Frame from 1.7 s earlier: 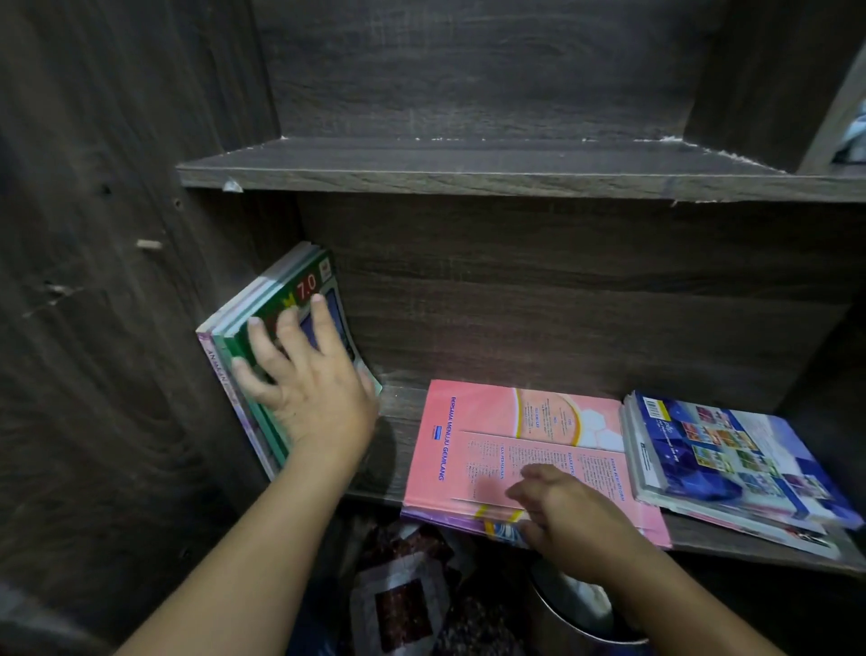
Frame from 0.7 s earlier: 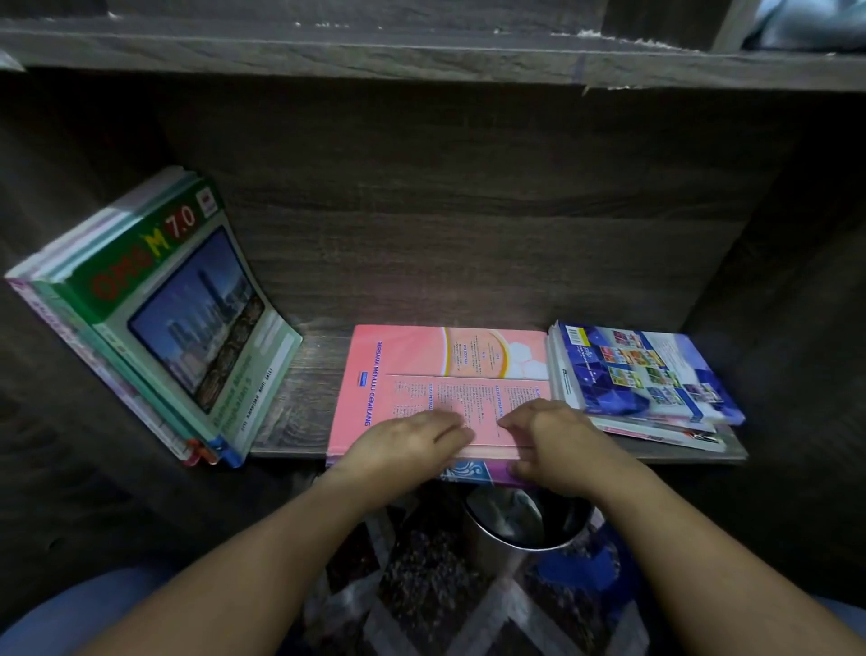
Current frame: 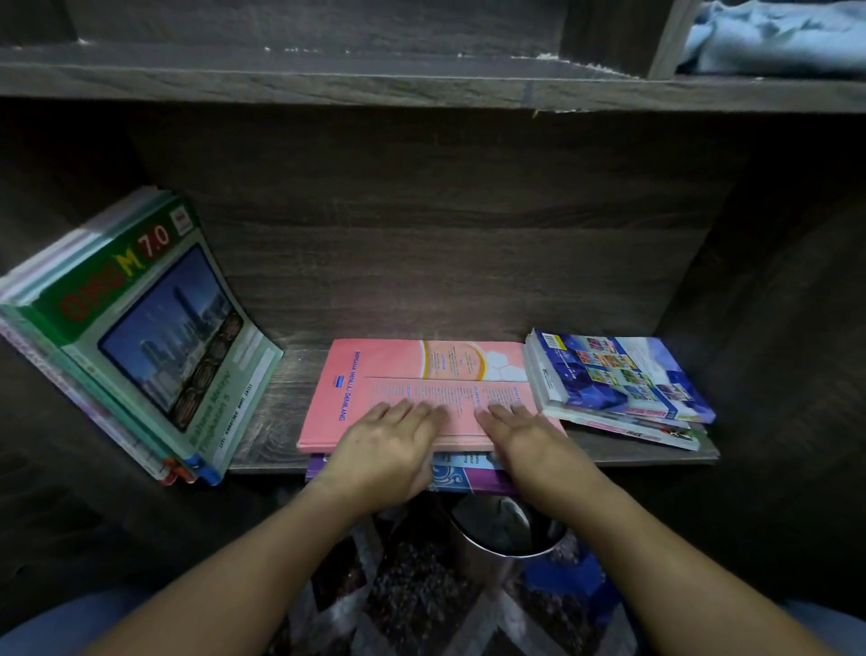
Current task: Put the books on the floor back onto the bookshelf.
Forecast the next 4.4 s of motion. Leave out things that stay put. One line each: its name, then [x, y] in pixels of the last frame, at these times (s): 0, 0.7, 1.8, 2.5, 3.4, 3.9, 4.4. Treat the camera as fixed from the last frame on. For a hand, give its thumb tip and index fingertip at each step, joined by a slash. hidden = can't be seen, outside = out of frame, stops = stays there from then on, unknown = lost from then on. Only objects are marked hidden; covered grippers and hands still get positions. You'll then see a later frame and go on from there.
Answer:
pink hardcover notebook: [426, 394] [389, 377] [137, 320] [117, 302] stops
bunch of purple notebooks: [453, 473] [453, 473] [453, 473] [418, 416] [387, 394] [329, 293] [381, 336]
left hand: [421, 461]/[432, 421] [379, 413]/[385, 389] [92, 295]/[40, 218] [403, 494]/[408, 423] [387, 436]/[401, 405] [318, 302]/[316, 291] [339, 306]/[321, 279]
right hand: [494, 440]/[474, 398] [494, 399]/[477, 365] [396, 470]/[397, 464] [473, 449]/[460, 424] [476, 429]/[457, 402] [479, 387]/[497, 323] [474, 386]/[484, 333]

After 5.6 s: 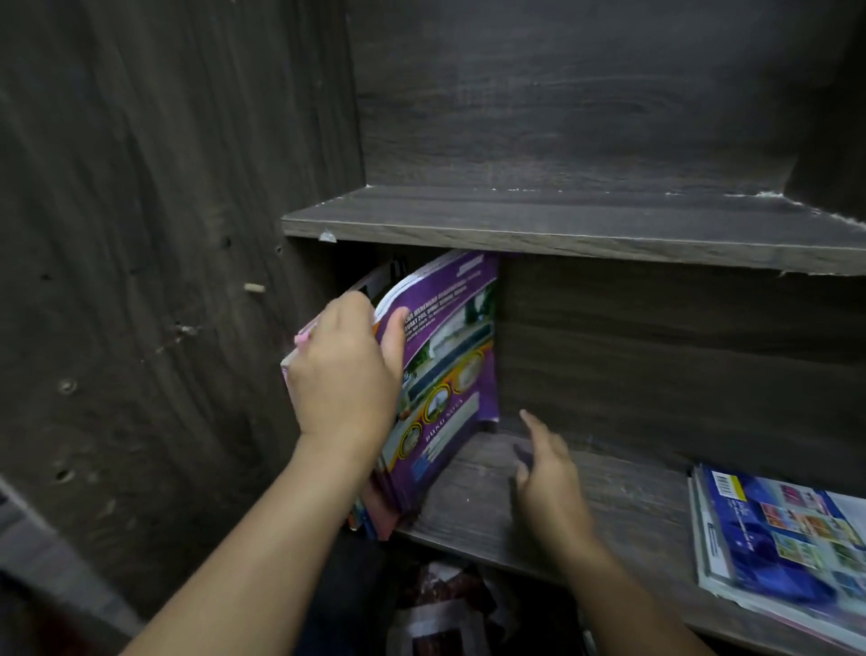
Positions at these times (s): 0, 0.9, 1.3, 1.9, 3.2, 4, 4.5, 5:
pink hardcover notebook: [376, 503] [350, 410] [370, 428] [374, 463] outside outside [233, 543] [324, 422]
bunch of purple notebooks: [436, 379] [389, 411] [409, 417] [408, 453] [265, 617] [250, 609] [319, 492] [365, 396]
bunch of books with green 7.0 cover: [359, 517] [359, 517] [359, 517] [359, 517] [379, 418] [374, 440] [437, 445] [436, 432]
left hand: [392, 312]/[363, 334] [350, 370]/[317, 319] [386, 350]/[371, 285] [379, 353]/[405, 283] [249, 440]/[262, 366] [231, 438]/[250, 354] [314, 360]/[320, 292] [356, 331]/[352, 277]
right hand: [519, 466]/[517, 413] [448, 501]/[438, 461] [455, 509]/[446, 470] [453, 509]/[440, 470] [347, 422]/[313, 343] [333, 392]/[351, 355] [433, 377]/[437, 345] [429, 382]/[435, 346]

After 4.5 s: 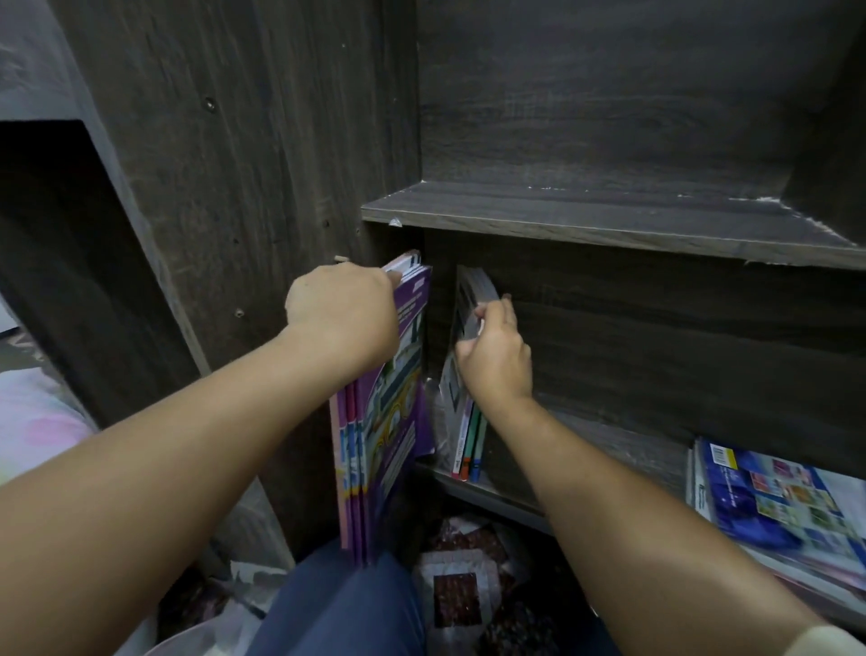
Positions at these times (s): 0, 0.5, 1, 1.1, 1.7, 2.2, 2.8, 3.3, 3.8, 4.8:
pink hardcover notebook: [341, 419] [386, 368] [407, 259] [410, 255] [369, 292] [364, 294] [359, 309] [358, 326] [372, 280] [390, 425]
bunch of purple notebooks: [387, 406] [414, 354] [423, 337] [423, 332] [394, 289] [391, 292] [390, 291] [378, 315] [400, 284] [429, 266]
bunch of books with green 7.0 cover: [471, 392] [469, 376] [456, 367] [445, 361] [423, 344] [426, 342] [425, 339] [425, 346] [428, 350] [431, 362]
left hand: [386, 313]/[392, 264] [410, 300]/[408, 257] [397, 302]/[390, 265] [393, 299]/[387, 259] [383, 367]/[356, 319] [392, 374]/[366, 332] [408, 376]/[376, 316] [416, 424]/[374, 361] [411, 348]/[377, 300] [653, 512]/[664, 481]
right hand: [470, 339]/[475, 314] [467, 343]/[473, 315] [448, 347]/[454, 311] [436, 352]/[455, 302] [397, 438]/[435, 368] [413, 431]/[425, 357] [428, 395]/[422, 348] [443, 396]/[429, 350] [465, 395]/[449, 356] [743, 561]/[745, 490]

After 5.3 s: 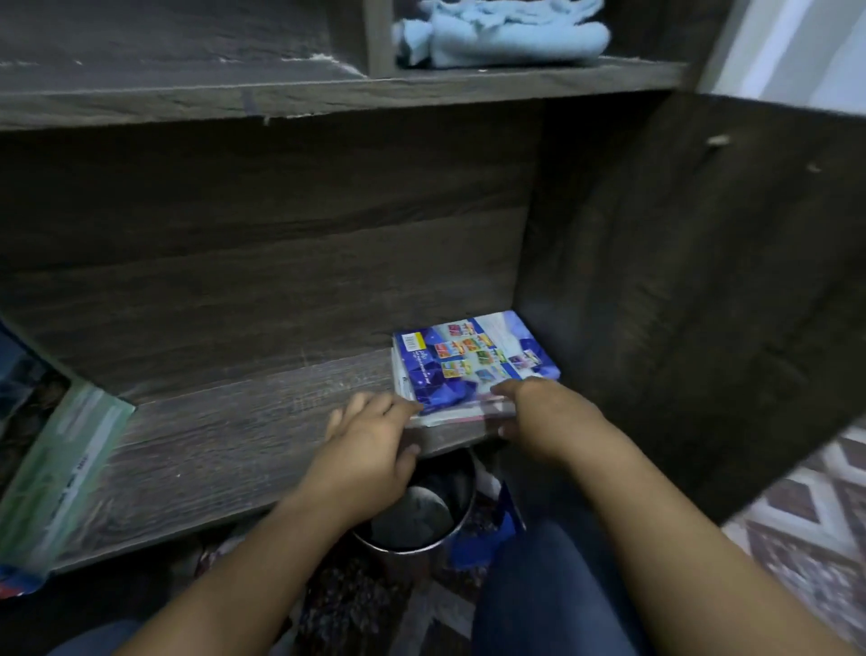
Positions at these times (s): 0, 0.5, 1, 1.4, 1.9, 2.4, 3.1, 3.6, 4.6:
teal Strategi PdP workbook: hidden outside outside outside outside outside [638, 439] [491, 368] [490, 372]
small lilac and white cartoon book: hidden outside outside outside outside outside [554, 324] [456, 367] [469, 335]
left hand: [420, 437]/[425, 394] [718, 567]/[720, 543] [726, 622]/[728, 604] [692, 655]/[707, 625] [698, 642]/[710, 613] [762, 653]/[776, 625] [511, 339]/[518, 313] [430, 419]/[428, 370] [426, 408]/[429, 392]
right hand: [503, 422]/[490, 383] [795, 650]/[762, 579] outside outside outside outside [623, 351]/[581, 303] [504, 392]/[465, 365] [538, 385]/[518, 370]

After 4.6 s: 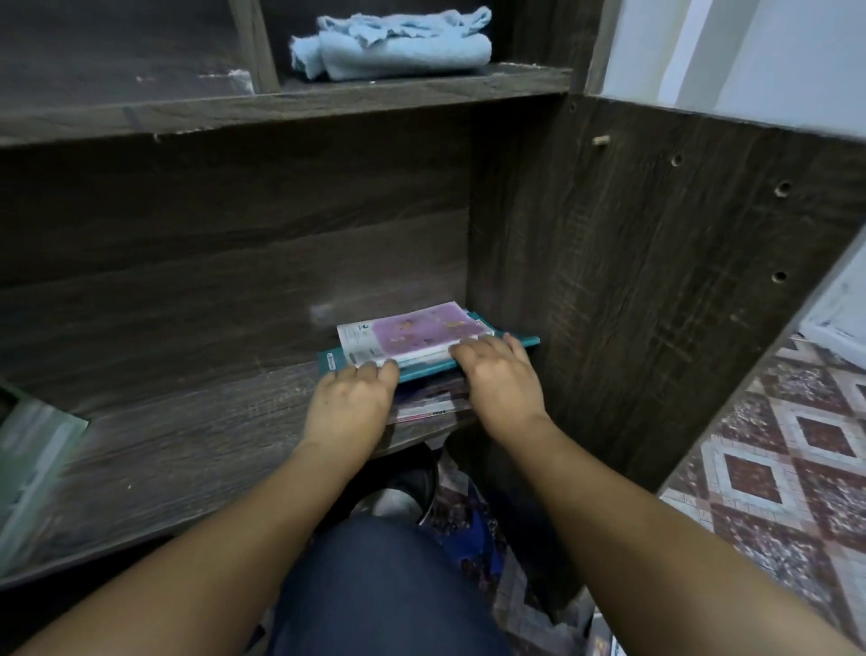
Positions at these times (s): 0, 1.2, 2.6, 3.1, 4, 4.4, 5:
bunch of books with green 7.0 cover: [30, 460] [30, 460] [30, 460] [30, 460] [30, 460] [30, 460] [19, 400]
teal Strategi PdP workbook: [426, 368] [83, 406] outside outside outside outside outside
left hand: [368, 407]/[373, 392] outside/[8, 448] outside outside outside outside outside
right hand: [478, 379]/[460, 365] [180, 309]/[189, 306] [114, 450]/[118, 345] [77, 501]/[56, 410] outside outside outside

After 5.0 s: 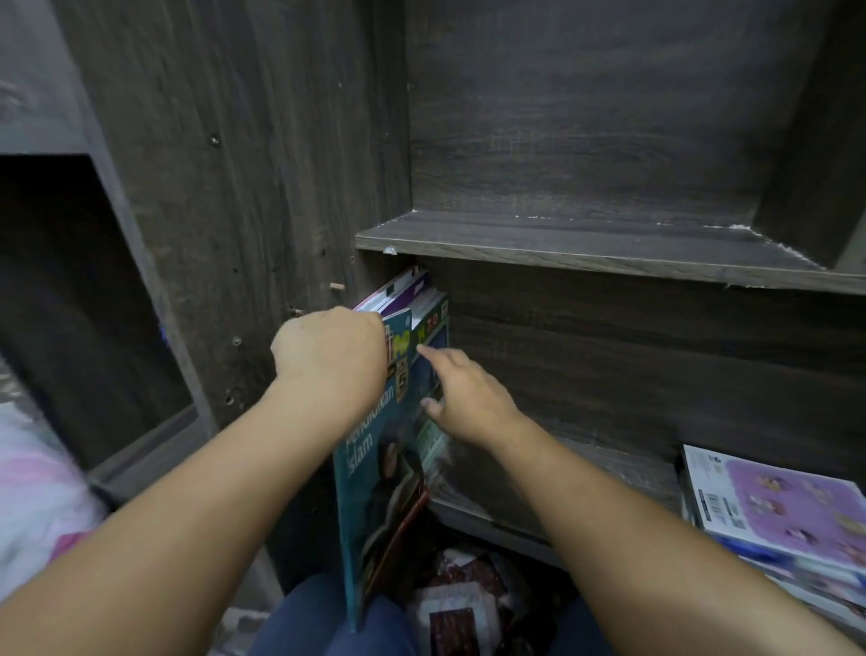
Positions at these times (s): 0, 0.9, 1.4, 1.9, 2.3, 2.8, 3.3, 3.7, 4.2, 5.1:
bunch of books with green 7.0 cover: [430, 379] [432, 400] [459, 396] [479, 415] [445, 398] [422, 377] [423, 375] [417, 371] [417, 371] hidden
teal Strategi PdP workbook: [383, 453] [346, 491] [395, 400] [420, 393] [413, 380] [389, 388] [399, 329] [392, 356] hidden hidden
left hand: [353, 340]/[363, 318] [341, 362]/[354, 337] [363, 319]/[375, 309] [388, 325]/[412, 280] [380, 385]/[375, 333] [370, 392]/[372, 350] [375, 373]/[381, 346] [503, 418]/[510, 377] outside outside
right hand: [424, 398]/[422, 341] [434, 369]/[440, 329] [464, 376]/[471, 333] [495, 390]/[508, 348] [439, 372]/[448, 329] [399, 453]/[431, 368] [425, 455]/[420, 369] [588, 434]/[586, 411] outside outside

